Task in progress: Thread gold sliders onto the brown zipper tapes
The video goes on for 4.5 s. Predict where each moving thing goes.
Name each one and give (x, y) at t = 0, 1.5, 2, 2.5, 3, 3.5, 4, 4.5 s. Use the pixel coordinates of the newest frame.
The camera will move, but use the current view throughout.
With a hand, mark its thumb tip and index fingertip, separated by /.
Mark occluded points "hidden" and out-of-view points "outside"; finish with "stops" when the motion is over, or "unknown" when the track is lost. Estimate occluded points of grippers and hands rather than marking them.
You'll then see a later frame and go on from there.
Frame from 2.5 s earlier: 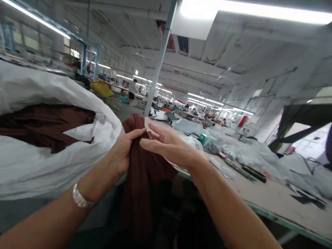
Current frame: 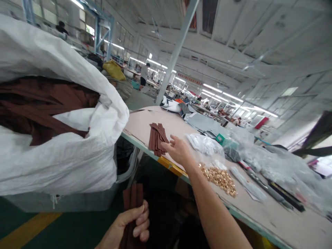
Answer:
large bundle of brown zipper tapes: (133, 216) (147, 189) (139, 227) outside outside outside outside outside
small stack of brown zipper tapes: (158, 139) (153, 155) hidden hidden hidden hidden hidden hidden
right hand: (161, 145)/(165, 140) (161, 170)/(159, 158) outside/(147, 221) (157, 223)/(157, 232) (166, 219)/(162, 222) (160, 243)/(153, 223) outside (153, 188)/(145, 185)

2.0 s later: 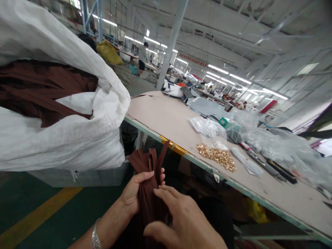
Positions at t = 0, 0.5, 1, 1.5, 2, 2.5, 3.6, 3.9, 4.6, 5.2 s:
large bundle of brown zipper tapes: (148, 194) (154, 223) (161, 222) (154, 224) (154, 227) (160, 232) (157, 236) (163, 221) (181, 209) (174, 228)
left hand: (156, 174)/(161, 171) (160, 208)/(168, 208) (159, 195)/(165, 197) (162, 196)/(165, 199) (159, 197)/(164, 194) (160, 227)/(175, 201) (164, 219)/(172, 213) (176, 197)/(174, 181) (200, 192)/(187, 177) (183, 207)/(186, 195)
right hand: (151, 219)/(154, 189) (162, 191)/(163, 197) (171, 187)/(167, 189) (166, 205)/(160, 191) (162, 215)/(162, 214) (158, 164)/(150, 162) (173, 201)/(167, 175) (153, 243)/(171, 187) (171, 217)/(178, 188) (168, 243)/(159, 233)

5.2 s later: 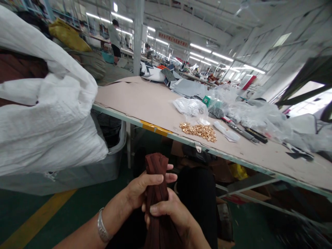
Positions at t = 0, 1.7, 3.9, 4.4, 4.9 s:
large bundle of brown zipper tapes: (158, 197) (168, 154) hidden (67, 153) (168, 149)
left hand: (164, 179)/(169, 169) (176, 143)/(176, 138) unknown
right hand: (152, 210)/(144, 205) (199, 156)/(194, 153) unknown

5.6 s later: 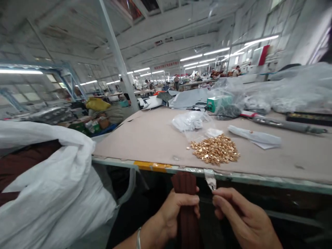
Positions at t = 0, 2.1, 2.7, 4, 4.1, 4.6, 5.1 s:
large bundle of brown zipper tapes: (187, 211) (203, 230) (198, 203) (202, 206) (204, 207) (200, 202) (202, 197)
single brown zipper tape: hidden hidden hidden (223, 206) (219, 200) (218, 196) (218, 195)
gold zipper slider: (213, 190) hidden (215, 180) stops
left hand: (196, 201)/(196, 192) (204, 189)/(207, 185) (223, 215)/(217, 193) (214, 191)/(206, 186) (215, 192)/(208, 187) (210, 187)/(203, 184) (215, 184)/(211, 186)

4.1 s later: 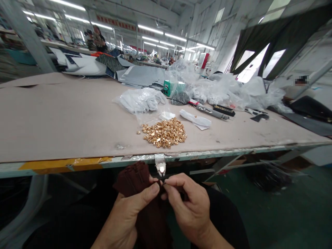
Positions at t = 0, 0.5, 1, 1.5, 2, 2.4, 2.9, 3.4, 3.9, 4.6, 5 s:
large bundle of brown zipper tapes: (144, 206) (140, 201) (144, 193) (146, 191) (147, 188) (145, 190) (146, 188) (145, 190) (144, 194) (143, 194) (142, 185)
single brown zipper tape: (163, 190) (162, 186) (162, 185) (162, 185) (162, 182) (162, 183) (163, 182) (166, 185) (163, 177) (161, 180) (160, 175)
left hand: (159, 183)/(153, 178) (155, 179)/(148, 176) (160, 173)/(157, 177) (162, 172)/(158, 174) (164, 172)/(157, 172) (163, 173)/(155, 173) (164, 172)/(157, 172) (162, 169)/(155, 169) (163, 172)/(156, 169) (162, 178)/(157, 164) (162, 167)/(156, 159)
right hand: (167, 188)/(163, 190) (167, 181)/(167, 189) (167, 175)/(173, 183) (164, 173)/(171, 182) (164, 173)/(170, 181) (164, 174)/(169, 182) (164, 173)/(169, 181) (164, 163)/(169, 174) (163, 139)/(166, 145) (159, 142)/(158, 152) (153, 139)/(156, 150)

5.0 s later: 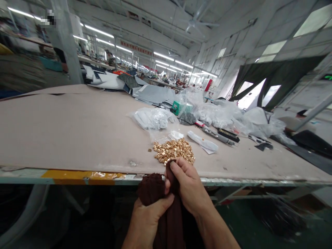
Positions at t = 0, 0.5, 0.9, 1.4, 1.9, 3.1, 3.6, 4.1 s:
large bundle of brown zipper tapes: (154, 210) (146, 216) (140, 221) (159, 229) (161, 224) (162, 229) (161, 236) (162, 241)
gold zipper slider: (149, 150) (150, 150) (151, 152) (174, 206) (172, 197) (171, 197) (175, 195) (175, 195)
left hand: (175, 191)/(167, 181) (167, 202)/(160, 200) (159, 202)/(155, 198) (178, 212)/(174, 215) (175, 205)/(174, 206) (175, 201)/(172, 199) (184, 230)/(179, 213) (183, 238)/(175, 215)
right hand: (170, 161)/(170, 172) (153, 154)/(152, 156) (154, 154)/(154, 157) (175, 209)/(169, 214) (177, 203)/(170, 198) (177, 204)/(169, 193) (171, 222)/(169, 214) (176, 220)/(182, 230)

